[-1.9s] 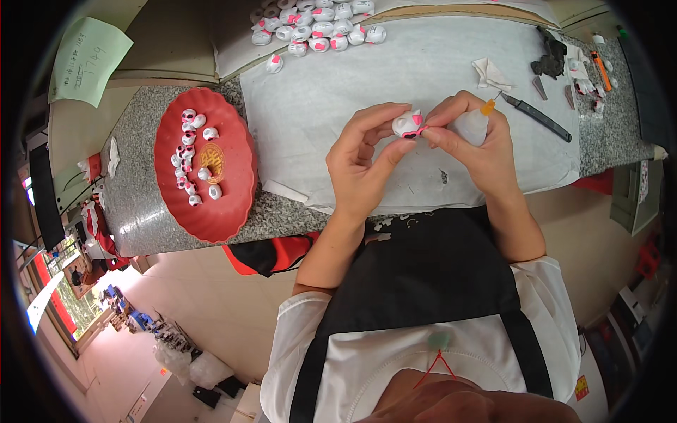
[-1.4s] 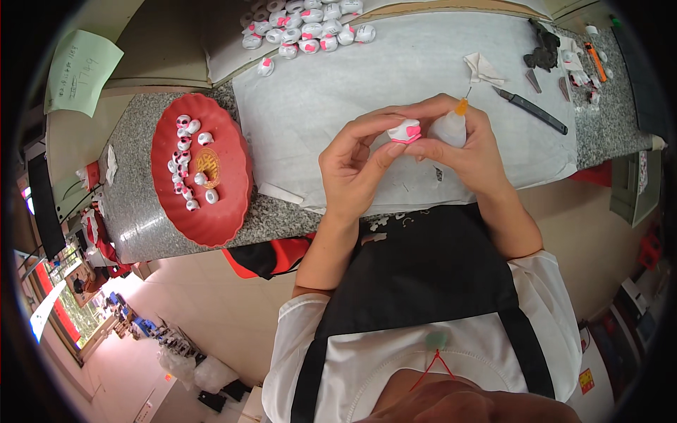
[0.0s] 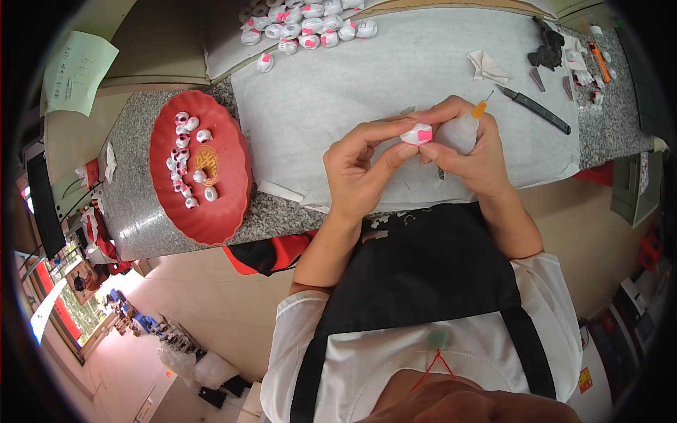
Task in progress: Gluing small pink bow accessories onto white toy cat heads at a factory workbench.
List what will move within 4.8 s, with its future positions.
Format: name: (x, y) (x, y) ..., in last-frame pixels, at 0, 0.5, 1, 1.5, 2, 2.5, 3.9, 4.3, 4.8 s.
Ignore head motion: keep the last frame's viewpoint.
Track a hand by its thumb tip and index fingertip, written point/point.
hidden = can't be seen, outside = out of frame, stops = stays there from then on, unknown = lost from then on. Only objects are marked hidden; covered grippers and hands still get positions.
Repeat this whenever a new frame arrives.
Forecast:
white toy cat head with pink bow: (417, 134) (414, 133) (410, 132) (414, 131) (395, 114) hidden (396, 134) stops
glue bottle with orange nozzle: (460, 132) (460, 129) (462, 131) (463, 126) (505, 80) (455, 161) (470, 164) (469, 146) (491, 154)
crumpled white tissue: (487, 67) (487, 67) (487, 67) (487, 67) (481, 64) (402, 125) (419, 141) (422, 136) (443, 135)
small pink toy glasses: hidden hidden hidden (421, 141) (403, 121) hidden hidden hidden (395, 142)
left hand: (410, 150)/(405, 126) (410, 149)/(402, 124) (405, 146)/(398, 120) (410, 149)/(402, 120) (393, 129)/(385, 99) (402, 138)/(391, 108) (409, 148)/(406, 117) stops
right hand: (424, 149)/(417, 122) (422, 148)/(415, 119) (426, 142)/(411, 117) (429, 143)/(412, 114) (498, 79)/(497, 59) (431, 133)/(424, 120) (439, 150)/(432, 133) (439, 146)/(431, 131) (458, 139)/(454, 124)

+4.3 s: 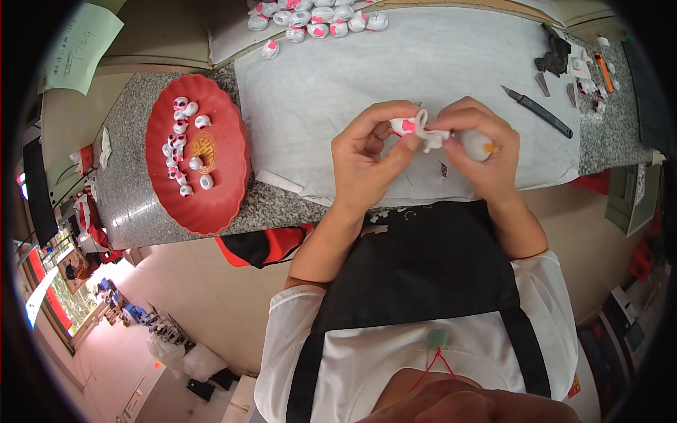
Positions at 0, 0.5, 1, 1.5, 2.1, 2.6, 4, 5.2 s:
white toy cat head with pink bow: (403, 127) (405, 128) (401, 121) (395, 121) (398, 110) (394, 119) (305, 126) (180, 156)
white toy cat head with pink bow: (271, 49) (271, 49) (271, 49) (271, 49) (271, 49) (271, 49) (271, 49) (390, 100)
glue bottle with orange nozzle: (476, 145) (498, 155) (498, 148) (449, 174) (531, 114) (509, 122) (486, 122) (542, 123)
crumpled white tissue: (429, 132) (451, 132) (450, 129) (412, 130) (477, 63) stops
small pink toy glasses: hidden (402, 137) (404, 131) (403, 126) (402, 120) hidden hidden hidden
left hand: (412, 142)/(411, 111) (415, 142)/(413, 113) (413, 136)/(409, 106) (407, 136)/(405, 102) (412, 127)/(401, 90) (413, 129)/(405, 98) (320, 128)/(300, 104) (402, 119)/(388, 83)
right hand: (445, 143)/(439, 127) (465, 138)/(463, 123) (460, 139)/(456, 122) (442, 142)/(427, 127) (503, 95)/(515, 78) (481, 109)/(488, 96) (453, 121)/(455, 103) (534, 136)/(550, 100)

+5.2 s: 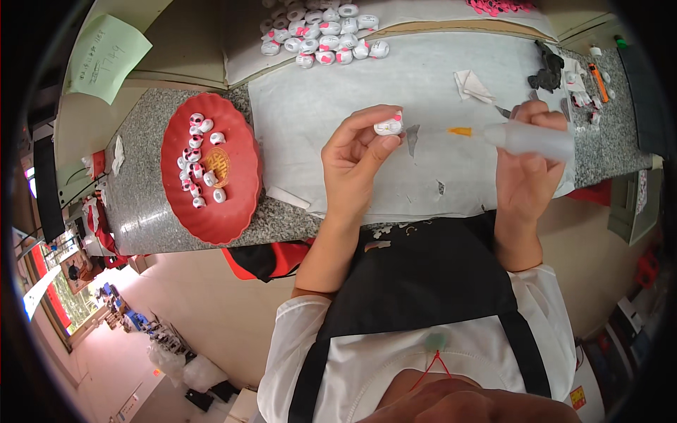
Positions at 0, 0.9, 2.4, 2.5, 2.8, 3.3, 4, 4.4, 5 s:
white toy cat head with pink bow: (389, 125) hidden (392, 133) (395, 133) (364, 125) (371, 124) (371, 125) (373, 127) (384, 135)
glue bottle with orange nozzle: (526, 140) (465, 190) (463, 186) (466, 182) (502, 115) outside (468, 32) (476, 112) (443, 128)
small pink toy glasses: hidden hidden hidden hidden hidden hidden hidden (422, 125) (390, 142)
right hand: (518, 153)/(535, 117) (438, 210)/(477, 177) (435, 207)/(475, 173) (437, 198)/(480, 164) (481, 118)/(505, 94) (458, 0)/outside (470, 32)/(461, 19) (438, 121)/(443, 115) (405, 142)/(411, 133)

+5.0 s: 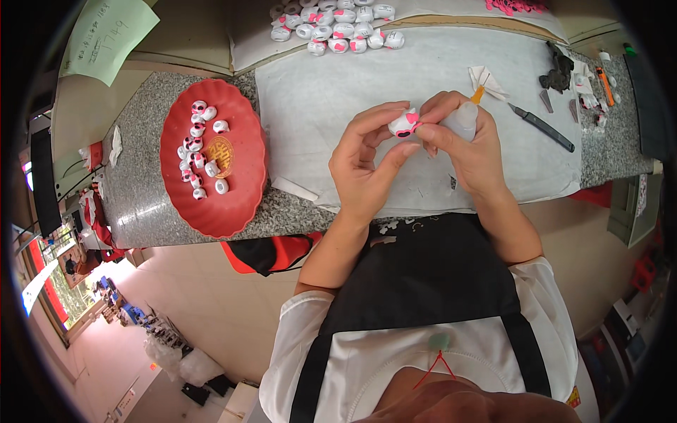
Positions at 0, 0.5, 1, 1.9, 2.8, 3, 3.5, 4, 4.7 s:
white toy cat head with pink bow: (404, 124) (416, 138) (421, 142) (417, 142) (231, 133) (203, 149) stops
white toy cat head with pink bow: (395, 40) (395, 40) (395, 40) (395, 40) (395, 40) (395, 40) (395, 75) (389, 112) (395, 118)
glue bottle with orange nozzle: (461, 121) (454, 130) (460, 132) (460, 136) (507, 101) (507, 98) (516, 90) (502, 163) (479, 181)
small pink toy glasses: (407, 132) (417, 148) hidden hidden hidden hidden hidden hidden hidden
left hand: (411, 140)/(393, 112) (412, 157)/(405, 131) (414, 156)/(411, 133) (415, 156)/(406, 129) (256, 133)/(238, 121) (329, 78)/(325, 56) (406, 90)/(403, 71) (395, 129)/(376, 96) (400, 134)/(381, 100)
right hand: (423, 132)/(429, 123) (419, 157)/(415, 122) (426, 157)/(423, 129) (427, 156)/(420, 130) (488, 96)/(491, 78) (486, 95)/(492, 68) (509, 103)/(513, 77) (466, 181)/(514, 146) (445, 196)/(487, 164)

